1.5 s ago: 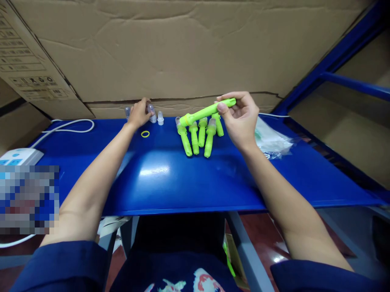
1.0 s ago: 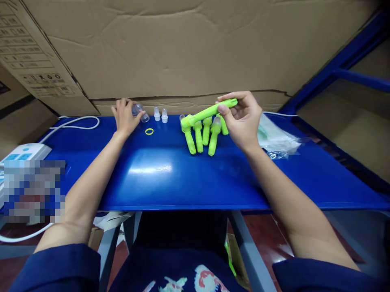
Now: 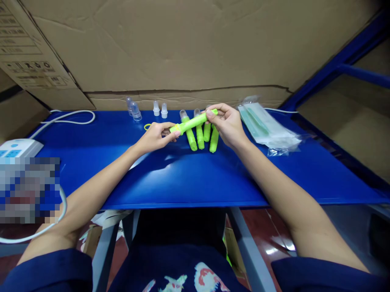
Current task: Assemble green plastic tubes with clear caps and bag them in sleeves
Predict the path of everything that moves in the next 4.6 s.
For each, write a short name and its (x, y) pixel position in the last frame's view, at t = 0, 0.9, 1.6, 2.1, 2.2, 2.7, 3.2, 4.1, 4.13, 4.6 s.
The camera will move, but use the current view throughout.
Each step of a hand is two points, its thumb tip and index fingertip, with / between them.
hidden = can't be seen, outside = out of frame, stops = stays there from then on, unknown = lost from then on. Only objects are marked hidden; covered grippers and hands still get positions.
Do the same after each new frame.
green plastic tube: (194, 122) (185, 132) (178, 131) (178, 126) (180, 125) (195, 125) (239, 112) (232, 115) stops
green plastic tube: (214, 137) (214, 137) (214, 137) (214, 137) (214, 137) (214, 137) (214, 137) (214, 136) (215, 136) (192, 135)
clear plastic cap: (218, 117) (218, 117) (218, 117) (218, 117) (218, 117) (218, 117) (218, 117) (216, 117) (215, 117) (173, 130)
yellow rubber ring: (176, 129) (167, 126) (164, 122) (162, 123) (163, 124) (159, 115) (153, 127) (149, 126) stops
left hand: (184, 134)/(180, 133) (167, 131)/(171, 121) (164, 126)/(163, 130) (161, 126)/(159, 128) (162, 127)/(160, 129) (156, 119)/(154, 122) (156, 129)/(156, 125) (147, 122)/(150, 121) (148, 122)/(150, 121) (174, 134)/(178, 120)
right hand: (205, 112)/(207, 111) (181, 144)/(189, 139) (178, 145)/(181, 139) (189, 132)/(185, 128) (193, 131)/(187, 126) (208, 125)/(203, 122) (243, 114)/(246, 113) (208, 127)/(214, 117) (208, 127)/(215, 115) (189, 135)/(182, 117)

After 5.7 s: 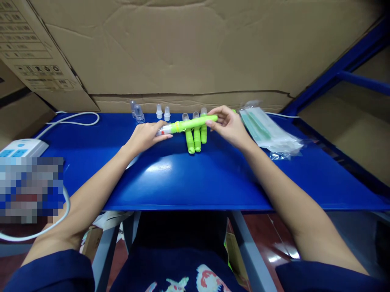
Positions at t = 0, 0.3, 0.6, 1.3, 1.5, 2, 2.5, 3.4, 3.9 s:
green plastic tube: (193, 123) (206, 112) (207, 114) (211, 115) (208, 116) (204, 121) (192, 125) (200, 127) (193, 124)
clear plastic cap: (163, 130) (158, 124) (152, 119) (155, 100) (141, 97) (132, 115) stops
yellow rubber ring: hidden hidden hidden hidden hidden hidden (174, 129) (183, 134) (171, 125)
white translucent insert: hidden (164, 122) (158, 115) stops
left hand: (169, 136)/(165, 126) (162, 131)/(159, 116) (153, 125)/(153, 116) (160, 104)/(155, 96) (150, 100)/(140, 91) (139, 115)/(128, 104) (186, 136)/(178, 130) (187, 141)/(190, 139) (172, 131)/(175, 121)
right hand: (202, 123)/(208, 118) (215, 113)/(222, 105) (214, 113)/(220, 105) (216, 113)/(220, 104) (213, 114)/(218, 105) (208, 117)/(214, 110) (204, 122)/(205, 117) (210, 116)/(208, 118) (202, 126)/(208, 121)

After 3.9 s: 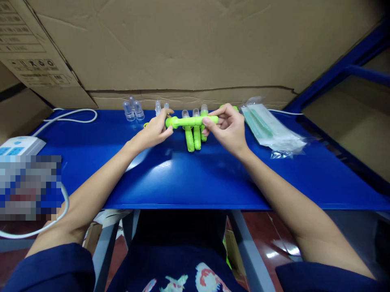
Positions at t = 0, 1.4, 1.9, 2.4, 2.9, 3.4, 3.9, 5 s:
green plastic tube: (193, 122) (185, 122) (185, 124) (187, 117) (206, 100) (224, 112) (213, 116) (213, 116)
green plastic tube: (204, 129) (204, 129) (204, 129) (204, 129) (204, 129) (204, 129) (204, 129) (192, 133)
clear plastic cap: (204, 108) (204, 108) (204, 108) (204, 108) (204, 108) (204, 108) (204, 108) (168, 134)
yellow rubber ring: (169, 122) (167, 118) (167, 116) (164, 116) (165, 113) (153, 125) stops
left hand: (171, 129)/(174, 118) (167, 124)/(165, 127) (167, 122)/(164, 125) (162, 120)/(161, 122) (163, 116)/(159, 120) (150, 127)/(147, 129) (153, 121)/(149, 125) (174, 139)/(169, 130)
right hand: (201, 123)/(208, 118) (193, 135)/(195, 131) (189, 138)/(193, 138) (199, 123)/(200, 119) (217, 101)/(218, 106) (224, 118)/(230, 113) (208, 125)/(207, 122) (192, 130)/(205, 143)

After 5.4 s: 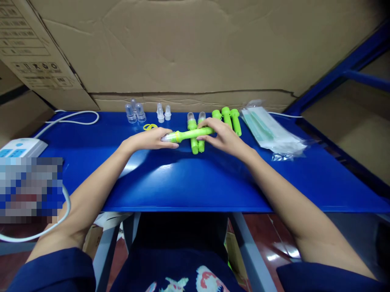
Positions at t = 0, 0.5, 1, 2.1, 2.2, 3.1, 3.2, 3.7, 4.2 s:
green plastic tube: (190, 134) (193, 126) (197, 122) (202, 117) (203, 117) (199, 121) (199, 122) (193, 124) (195, 125)
clear plastic cap: (166, 138) (166, 133) (166, 132) (160, 114) (161, 112) (131, 115) (130, 114) stops
left hand: (177, 146)/(169, 142) (176, 141)/(168, 138) (176, 139)/(168, 136) (168, 118)/(163, 108) (170, 116)/(163, 106) (145, 118)/(134, 107) (144, 116)/(131, 102) (182, 138)/(178, 124) (181, 137)/(182, 128)
right hand: (195, 136)/(197, 133) (204, 123)/(206, 121) (206, 123)/(208, 116) (209, 116)/(212, 110) (208, 116)/(211, 110) (205, 122)/(207, 114) (204, 122)/(207, 114) (204, 126)/(206, 117) (207, 123)/(207, 117)

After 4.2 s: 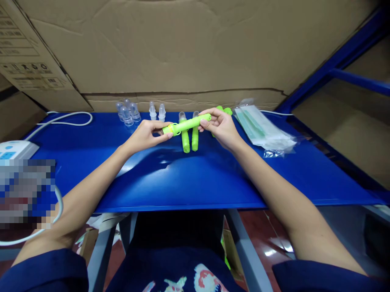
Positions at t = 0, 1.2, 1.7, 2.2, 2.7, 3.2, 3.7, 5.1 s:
green plastic tube: (188, 124) (181, 125) (177, 127) (177, 127) (181, 125) (184, 126) (185, 129) (190, 111)
yellow rubber ring: (170, 129) (160, 118) (157, 118) (157, 119) (160, 121) (163, 127) (165, 133) (136, 117)
left hand: (174, 136)/(176, 127) (160, 124)/(161, 126) (156, 123)/(155, 125) (153, 125)/(152, 126) (158, 126)/(155, 128) (166, 132)/(159, 127) (167, 137)/(173, 128) (138, 102)/(139, 104)
right hand: (199, 121)/(199, 116) (184, 139)/(194, 130) (180, 141)/(192, 133) (183, 141)/(193, 131) (195, 131)/(202, 124) (198, 131)/(204, 124) (197, 131)/(203, 125) (202, 116)/(204, 108)

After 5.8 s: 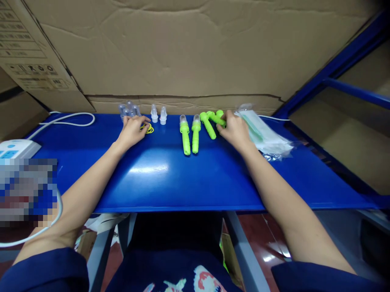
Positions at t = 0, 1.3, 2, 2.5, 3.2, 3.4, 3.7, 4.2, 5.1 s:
green plastic tube: (196, 137) (193, 143) (185, 136) (186, 128) (196, 121) (191, 127) (192, 125) (203, 114) (200, 116)
clear plastic cap: (196, 118) (174, 130) (161, 135) (159, 131) (158, 129) (159, 132) (159, 131) (147, 122) (136, 113)
white translucent insert: hidden hidden hidden hidden (169, 126) (167, 128) (165, 131) (154, 120) (160, 125)
left hand: (148, 125)/(152, 123) (175, 140)/(178, 120) (170, 141)/(162, 138) (169, 135)/(160, 133) (168, 129)/(161, 134) (168, 133)/(166, 130) (168, 132)/(168, 130) (154, 125)/(151, 117) (144, 122)/(135, 108)
right hand: (218, 126)/(220, 119) (186, 141)/(189, 130) (189, 138)/(190, 136) (191, 129)/(196, 125) (201, 124)/(202, 117) (197, 128)/(199, 120) (199, 125)/(200, 119) (209, 114)/(211, 111) (206, 117)/(208, 113)

